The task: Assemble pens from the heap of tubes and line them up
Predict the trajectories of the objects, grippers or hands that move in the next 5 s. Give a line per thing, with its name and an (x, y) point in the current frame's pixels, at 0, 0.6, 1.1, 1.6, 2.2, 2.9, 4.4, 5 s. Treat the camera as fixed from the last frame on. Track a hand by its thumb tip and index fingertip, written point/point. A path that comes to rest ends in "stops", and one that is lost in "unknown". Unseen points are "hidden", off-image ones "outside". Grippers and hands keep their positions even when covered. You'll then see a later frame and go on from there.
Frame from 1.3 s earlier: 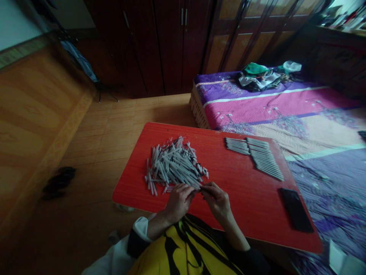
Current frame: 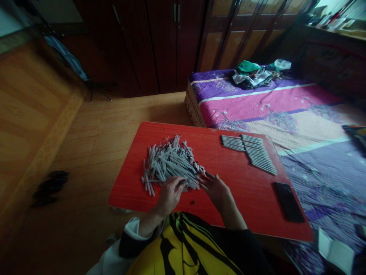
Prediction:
grey translucent pen barrel: (176, 184) (169, 183) (166, 185) (170, 182) (181, 186) (182, 186) (184, 191) (185, 191)
small black pen tip: (193, 202) (193, 202) (193, 202) (193, 201) (195, 183) (191, 184) hidden hidden
left hand: (184, 184)/(188, 181) (181, 186)/(184, 183) (175, 186)/(177, 183) (180, 184)/(182, 181) (185, 188)/(188, 185) (187, 190)/(189, 188) (189, 193)/(191, 192) (191, 194)/(193, 193)

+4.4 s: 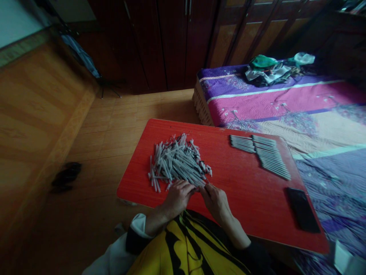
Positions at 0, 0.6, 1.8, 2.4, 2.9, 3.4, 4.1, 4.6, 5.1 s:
grey translucent pen barrel: (190, 189) (191, 190) (193, 192) (194, 194) (187, 191) (184, 183) (196, 179) (195, 179) (200, 188)
thin pen refill: hidden hidden hidden hidden (211, 171) (211, 174) (210, 181) hidden hidden
left hand: (195, 192)/(197, 191) (197, 194)/(199, 192) (198, 197)/(200, 196) (198, 197)/(201, 196) (193, 194)/(196, 192) (182, 180)/(180, 178) (187, 177)/(182, 173) (185, 176)/(182, 173) (192, 187)/(188, 184)
right hand: (201, 187)/(201, 193) (202, 190)/(201, 193) (205, 192)/(204, 199) (205, 194)/(203, 199) (213, 171)/(213, 170) unknown

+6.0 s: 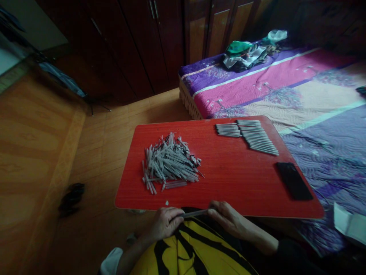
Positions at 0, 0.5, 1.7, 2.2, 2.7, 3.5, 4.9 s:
grey translucent pen barrel: (194, 213) (193, 215) (230, 140) (231, 138) (232, 137) (233, 141) (233, 141)
right hand: (209, 211)/(212, 220) (205, 210)/(212, 219) (235, 136)/(233, 137) unknown

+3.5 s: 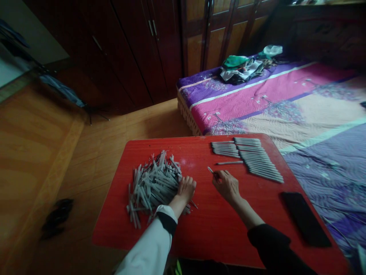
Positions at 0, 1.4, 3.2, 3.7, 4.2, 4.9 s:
left hand: (194, 189)/(197, 188) (199, 202)/(194, 197) unknown
right hand: (215, 177)/(214, 176) (207, 214)/(203, 211) unknown

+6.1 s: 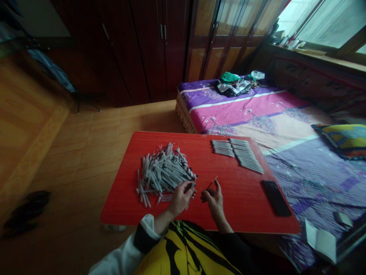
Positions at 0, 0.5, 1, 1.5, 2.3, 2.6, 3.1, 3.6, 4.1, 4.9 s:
thin pen refill: (211, 184) (211, 180) (213, 182) (204, 189) (196, 186) (194, 178) hidden hidden hidden hidden
grey translucent pen barrel: (188, 188) (186, 195) (185, 195) (184, 194) (177, 198) (177, 201) (176, 200) (176, 198) (178, 194) (181, 196)
small black pen tip: hidden hidden hidden hidden hidden hidden hidden (196, 189) (186, 188) (189, 191)
left hand: (195, 188)/(197, 185) (194, 200)/(197, 196) (190, 200)/(194, 198) (189, 197)/(193, 195) (182, 200)/(186, 197) (182, 203)/(185, 201) (181, 202)/(184, 199) (181, 200)/(185, 197) (184, 195)/(188, 191) (186, 197)/(190, 194)
right hand: (205, 191)/(214, 181) (202, 187)/(219, 171) (202, 189)/(204, 184) (193, 193)/(193, 190) (197, 186)/(195, 187) (197, 179)/(195, 178) (197, 186)/(198, 186) (194, 187)/(194, 189) (189, 189)/(187, 187) (191, 193)/(190, 189)

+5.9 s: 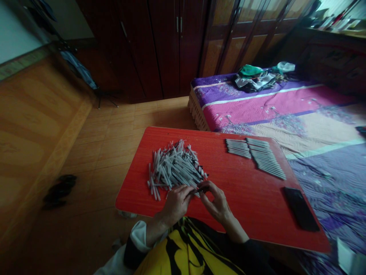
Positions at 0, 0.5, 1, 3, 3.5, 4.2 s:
grey translucent pen barrel: (192, 192) (191, 192) (191, 193) (192, 200) (190, 201) (191, 204)
small black pen tip: (201, 189) (200, 191) (200, 193) (199, 199) (197, 201) (197, 204)
left hand: (193, 194)/(199, 191) (193, 196)/(198, 192) (191, 196)/(197, 194) (194, 202)/(198, 201) (192, 204)/(196, 203) (190, 206)/(193, 207)
right hand: (202, 193)/(199, 189) (202, 194)/(201, 192) (202, 196)/(200, 195) (200, 201)/(198, 200) (199, 203)/(197, 205) (198, 201)/(198, 211)

